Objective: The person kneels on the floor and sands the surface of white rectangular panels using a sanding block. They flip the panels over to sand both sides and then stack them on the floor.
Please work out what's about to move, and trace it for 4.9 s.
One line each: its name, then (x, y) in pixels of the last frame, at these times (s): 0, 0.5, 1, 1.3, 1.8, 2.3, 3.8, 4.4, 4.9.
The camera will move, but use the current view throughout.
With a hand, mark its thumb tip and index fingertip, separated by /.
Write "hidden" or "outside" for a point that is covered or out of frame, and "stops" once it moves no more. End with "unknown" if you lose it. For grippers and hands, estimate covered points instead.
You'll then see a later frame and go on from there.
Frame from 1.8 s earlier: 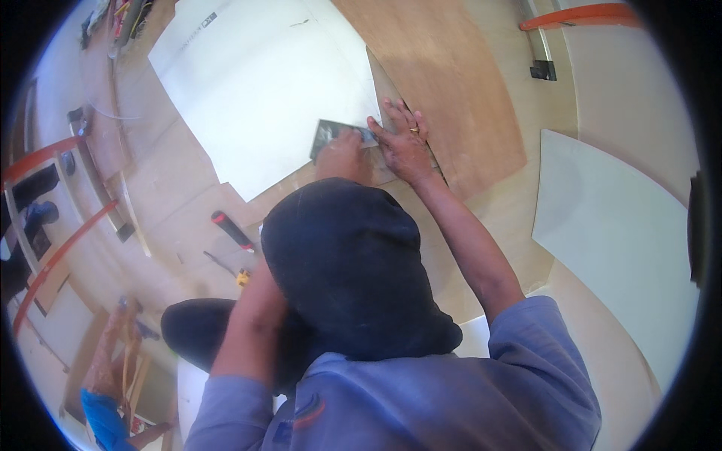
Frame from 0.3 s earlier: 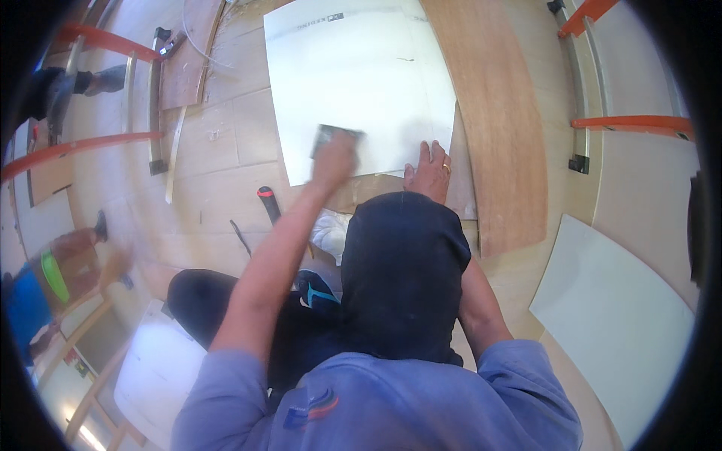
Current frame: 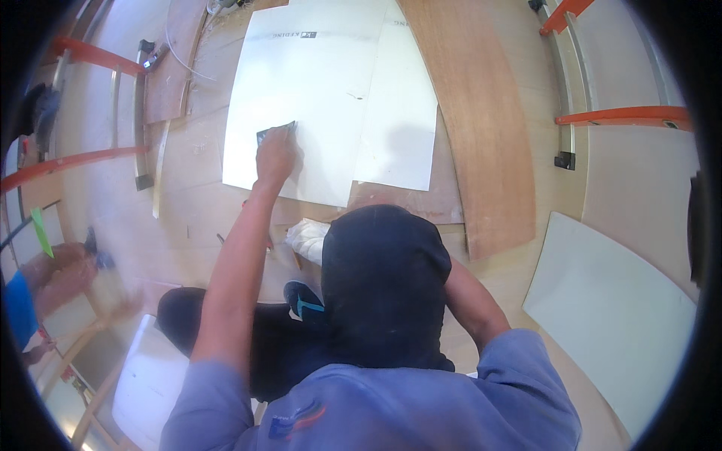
dark square sanding pad: (276, 136) (277, 149) (339, 126) (341, 126) (304, 123) (305, 122) (333, 132) (333, 132) (331, 118)
left hand: (286, 136)/(286, 132) (284, 152)/(285, 143) (350, 130)/(351, 126) (348, 128)/(351, 121) (291, 118)/(283, 108) (325, 146)/(319, 118) (354, 135)/(354, 118) (355, 133)/(355, 119) (359, 125)/(357, 118)
right hand: (361, 197)/(361, 179) (341, 131)/(349, 100) (364, 132)/(366, 86) (360, 137)/(364, 87) (360, 137)/(364, 87) (359, 137)/(363, 87) (373, 148)/(362, 88) (376, 141)/(363, 88) (377, 141)/(363, 88)

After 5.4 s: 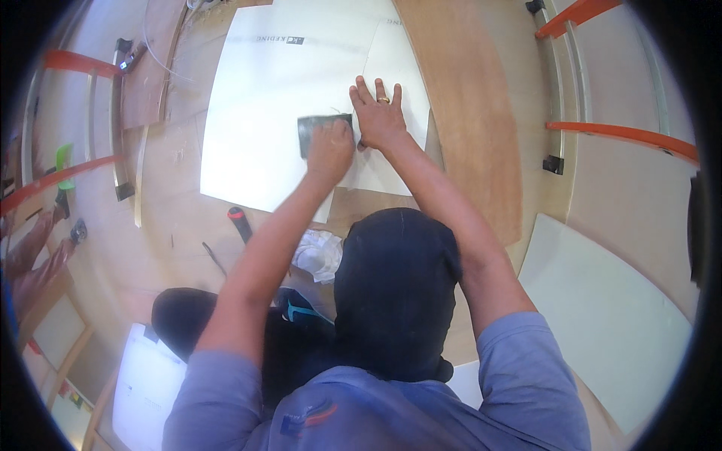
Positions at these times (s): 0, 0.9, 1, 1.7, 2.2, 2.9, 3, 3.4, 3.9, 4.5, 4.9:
dark square sanding pad: (324, 133) (321, 130) (320, 124) (316, 135) (334, 134) (337, 134) (341, 134) (340, 146) (344, 125) (332, 124) (338, 140)
left hand: (340, 134)/(340, 126) (342, 148)/(339, 144) (341, 140)/(340, 135) (318, 120)/(314, 110) (336, 110)/(323, 113) (339, 113)/(330, 115) (339, 114)/(331, 115) (341, 118)/(332, 116) (340, 107)/(334, 106) (329, 104)/(323, 103) (334, 114)/(327, 114)

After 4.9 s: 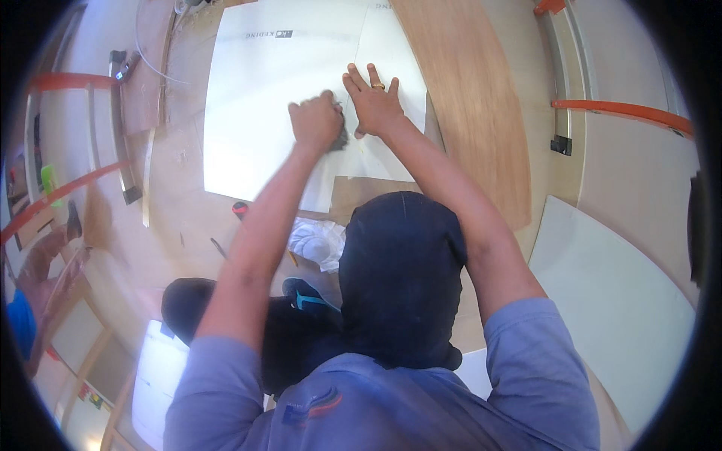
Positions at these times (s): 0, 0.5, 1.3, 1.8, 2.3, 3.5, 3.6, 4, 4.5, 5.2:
dark square sanding pad: (338, 130) (340, 129) (335, 126) (343, 129) (334, 129) (340, 134) (328, 114) (342, 139) (333, 188) (357, 187)
left hand: (332, 104)/(326, 104) (331, 102)/(326, 100) (335, 100)/(329, 99) (335, 103)/(326, 104) (328, 100)/(320, 101) (334, 104)/(325, 104) (328, 95)/(319, 94) (339, 104)/(329, 103) (339, 161)/(325, 166) (285, 182)/(270, 184)

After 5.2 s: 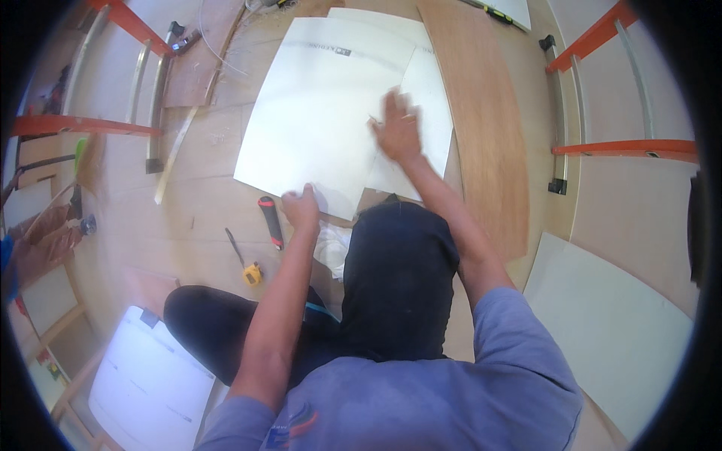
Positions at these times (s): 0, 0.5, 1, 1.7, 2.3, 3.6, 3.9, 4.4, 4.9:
white rectangular laminate panel: (323, 118) (324, 116) (275, 99) (318, 91) (301, 90) (301, 61) (372, 124) (380, 132) (380, 125)
white rectangular laminate panel: (420, 118) (420, 118) (415, 113) (407, 122) (390, 113) (460, 77) (464, 131) (478, 121) (478, 121)
left hand: (314, 187)/(297, 187) (300, 186)/(306, 193) (234, 134)/(230, 120) (273, 168)/(277, 160) (251, 160)/(267, 138) (293, 163)/(298, 151) (372, 226)/(374, 216) (366, 216)/(361, 173) (363, 218)/(358, 174)
right hand: (368, 130)/(383, 103) (343, 132)/(347, 105) (435, 172)/(453, 156) (420, 178)/(429, 183) (403, 174)/(413, 170) (572, 162)/(564, 156) (507, 199)/(506, 202) (401, 78)/(422, 58) (359, 99)/(359, 75)

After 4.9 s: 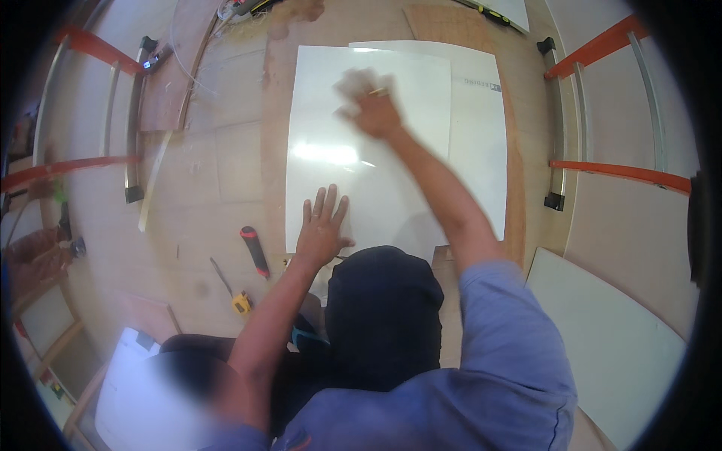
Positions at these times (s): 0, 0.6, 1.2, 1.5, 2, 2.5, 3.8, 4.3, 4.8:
white rectangular laminate panel: (368, 147) (368, 147) (368, 147) (360, 148) (338, 141) (269, 127) (231, 128) (294, 106) (321, 127)
white rectangular laminate panel: (476, 144) (476, 144) (476, 144) (476, 144) (476, 144) (476, 144) (456, 120) (457, 128) (492, 131)
left hand: (350, 244)/(343, 198) (357, 213)/(355, 181) (256, 211)/(248, 189) (281, 259)/(282, 231) (324, 258)/(321, 204) (272, 217)/(288, 178) (213, 197)/(221, 169) (249, 188)/(266, 163) (334, 232)/(350, 207)
right hand: (342, 115)/(341, 88) (385, 193)/(393, 167) (402, 191)/(419, 167) (426, 186)/(431, 183) (410, 153)/(401, 152) (363, 149)/(354, 122) (468, 200)/(460, 195) (473, 205)/(466, 203) (520, 201)/(532, 190)

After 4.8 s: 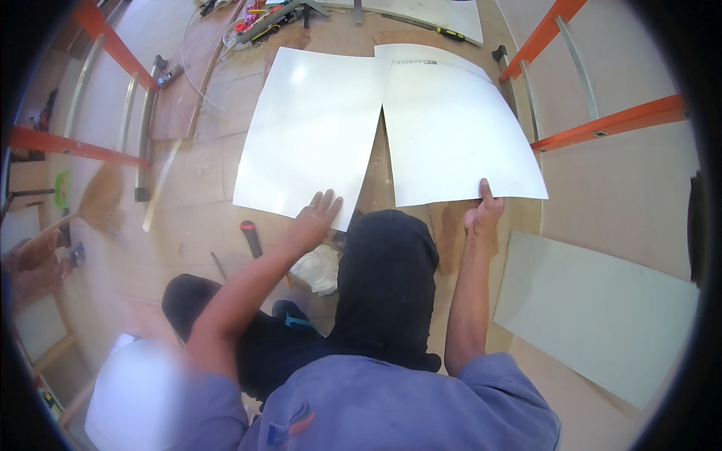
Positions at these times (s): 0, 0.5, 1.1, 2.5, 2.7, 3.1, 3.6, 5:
white rectangular laminate panel: (312, 133) (317, 130) (258, 129) hidden hidden hidden (302, 52) (238, 79)
white rectangular laminate panel: (453, 130) (460, 71) (325, 141) (306, 156) (307, 154) (303, 145) (305, 134) (312, 127)
left hand: (324, 222)/(337, 199) (344, 202)/(342, 191) (290, 202)/(288, 193) (255, 195)/(251, 192) (255, 193)/(252, 191) (250, 197)/(246, 197) (251, 187)/(249, 192) (235, 172)/(233, 187)
right hand: (481, 180)/(493, 172) (482, 165)/(483, 135) (385, 192)/(389, 175) (388, 202)/(392, 197) (393, 197)/(394, 194) (386, 195)/(388, 194) (381, 185)/(386, 184) (437, 180)/(457, 168)

